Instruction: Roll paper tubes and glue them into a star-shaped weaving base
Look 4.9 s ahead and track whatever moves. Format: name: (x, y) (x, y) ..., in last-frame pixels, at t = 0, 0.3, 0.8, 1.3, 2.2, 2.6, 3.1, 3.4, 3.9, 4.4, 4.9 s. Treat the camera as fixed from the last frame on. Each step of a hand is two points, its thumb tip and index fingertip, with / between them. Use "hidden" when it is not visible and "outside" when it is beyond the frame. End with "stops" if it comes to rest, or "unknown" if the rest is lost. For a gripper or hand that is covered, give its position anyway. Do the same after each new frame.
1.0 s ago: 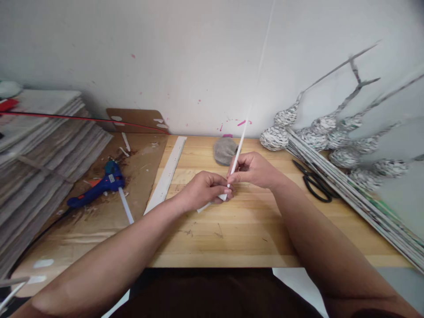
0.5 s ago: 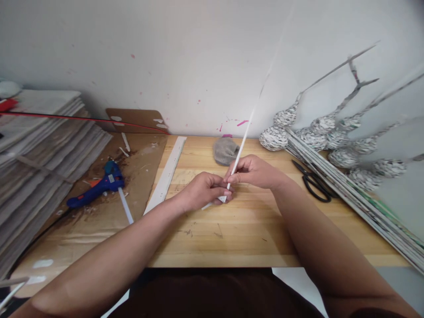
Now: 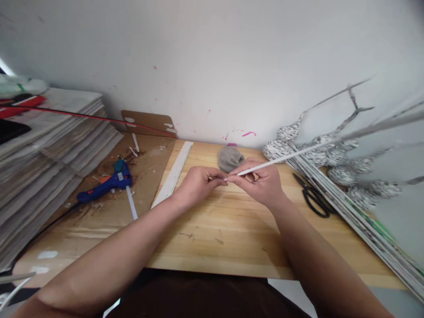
rolled white paper tube: (305, 151) (312, 159) (293, 207) (306, 218) (307, 228) (222, 172) (294, 209) (292, 206) (291, 209) (290, 210) (291, 217)
left hand: (226, 181)/(230, 182) (218, 172)/(218, 172) (220, 181)/(221, 185) (211, 166)/(213, 162) (225, 172)/(221, 173) (219, 164)/(214, 170) (217, 164)/(215, 166) (216, 163)/(214, 165) (215, 160)/(212, 162) stops
right hand: (229, 179)/(231, 178) (230, 171)/(230, 179) (223, 178)/(220, 182) (228, 170)/(227, 173) (225, 171)/(225, 174) (223, 175)/(225, 174) (224, 173)/(225, 173) (227, 173)/(226, 176) stops

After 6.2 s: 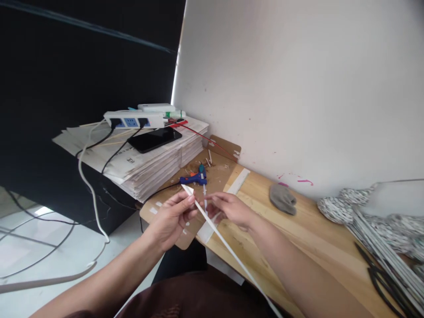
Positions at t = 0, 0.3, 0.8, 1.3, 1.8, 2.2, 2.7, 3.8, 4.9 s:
rolled white paper tube: (232, 254) (210, 249) (209, 248) (211, 243) (208, 252) (206, 249) (204, 249) (203, 246) (204, 244)
blue hot glue gun: (197, 178) (195, 174) (218, 158) (223, 170) (221, 184) (231, 190) (225, 201) (203, 210) (203, 204)
brown cardboard sheet: (197, 193) (183, 206) stops
left hand: (195, 199)/(193, 195) (173, 200)/(173, 196) (174, 196)/(174, 192) (179, 187)/(180, 182) (174, 194)/(175, 191) (180, 191)/(179, 188) (184, 195)/(184, 192) (184, 196)/(188, 192) (185, 195)/(189, 192)
right hand: (210, 197)/(204, 199) (182, 175)/(184, 178) (203, 171)/(204, 170) (216, 189)/(218, 187) (218, 205)/(223, 197) (218, 210)/(223, 204) (213, 217)/(218, 226) (207, 223)/(208, 220) (213, 216)/(214, 210)

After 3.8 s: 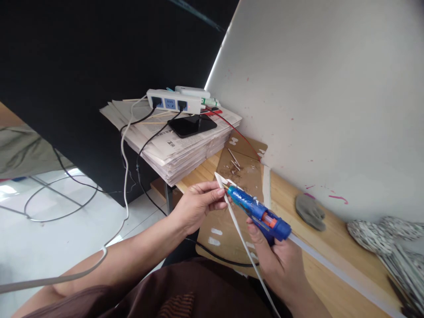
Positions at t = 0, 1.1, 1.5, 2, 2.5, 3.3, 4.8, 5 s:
rolled white paper tube: (246, 248) (247, 247) (237, 244) (237, 242) (244, 249) (291, 268) (257, 261) (269, 262)
blue hot glue gun: (260, 215) (266, 210) (256, 185) (235, 174) (234, 169) stops
brown cardboard sheet: (232, 210) (232, 210) (232, 210) (232, 210) (232, 210) (266, 215) (228, 185) (223, 184)
left hand: (226, 191)/(228, 188) (226, 191)/(229, 188) (214, 190)/(214, 187) (211, 190)/(210, 185) (221, 196)/(218, 192) (271, 208)/(268, 202) (243, 208)/(238, 199) (253, 208)/(249, 200)
right hand: (251, 226)/(248, 221) (257, 219)/(253, 212) (260, 185)/(243, 194) (238, 171)/(228, 179) (262, 228)/(262, 220) (261, 221)/(251, 219) (197, 216)/(193, 201) (201, 244)/(204, 207)

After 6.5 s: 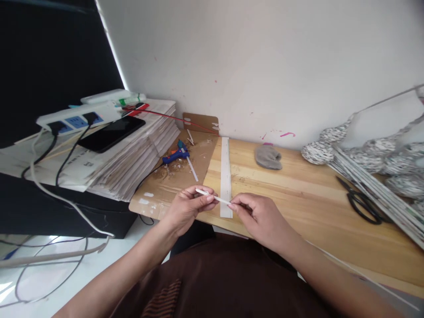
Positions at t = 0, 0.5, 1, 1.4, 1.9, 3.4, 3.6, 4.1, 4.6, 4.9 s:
rolled white paper tube: (308, 243) (254, 206) (231, 191) (227, 190) (236, 190) (224, 198) (265, 233) (286, 234) (292, 240) (289, 235)
left hand: (213, 197)/(211, 192) (158, 207)/(162, 202) (155, 209)/(160, 206) (156, 210)/(160, 210) (159, 209)/(162, 209) (215, 188)/(214, 186) (231, 193)/(228, 190) (252, 194)/(250, 190) (264, 192)/(259, 189) (265, 197)/(259, 197)
right hand: (233, 205)/(231, 212) (199, 206)/(197, 207) (186, 203)/(185, 203) (182, 204)/(179, 203) (182, 202)/(182, 206) (229, 202)/(224, 198) (242, 207)/(239, 212) (264, 209)/(262, 219) (273, 210)/(261, 219) (275, 209)/(262, 217)

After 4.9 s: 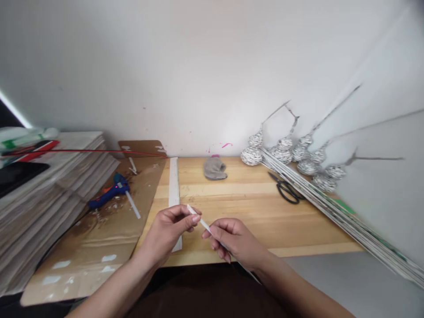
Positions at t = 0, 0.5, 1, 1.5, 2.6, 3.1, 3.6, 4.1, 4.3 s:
rolled white paper tube: (225, 249) (244, 227) (342, 202) hidden hidden hidden hidden hidden hidden
white paper strip: (174, 194) (174, 194) (174, 194) (174, 194) (184, 210) (196, 219) (199, 238) (206, 236) (208, 230)
left hand: (199, 217)/(197, 218) (191, 200)/(190, 199) (154, 212)/(148, 237) (182, 233)/(192, 226) (163, 267)/(171, 262) (182, 269)/(188, 274) (188, 188)/(186, 186) (185, 183)/(183, 183) (180, 186)/(180, 192)
right hand: (211, 226)/(205, 238) (248, 229)/(243, 231) (308, 176)/(304, 175) (258, 182)/(253, 178) (183, 242)/(181, 256) (191, 187)/(187, 190) (186, 200)/(199, 205) (200, 182)/(202, 188) (204, 178)/(207, 181)

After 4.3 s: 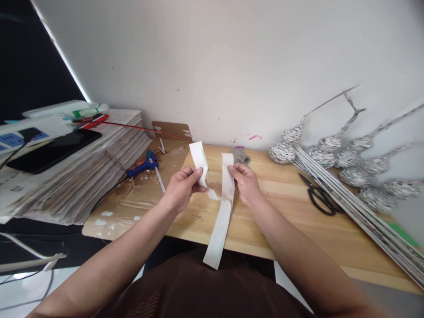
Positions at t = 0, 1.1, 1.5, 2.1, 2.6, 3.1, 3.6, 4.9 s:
white paper strip: (223, 219) (224, 203) (214, 214) (214, 208) (221, 215) (220, 213) (224, 213) (223, 216)
right hand: (228, 168)/(230, 171) (238, 164)/(237, 164) (215, 185)/(220, 185) (221, 176)/(220, 175) (234, 157)/(235, 159) (236, 155)/(233, 157) (231, 156)/(233, 156) (238, 165)/(237, 173)

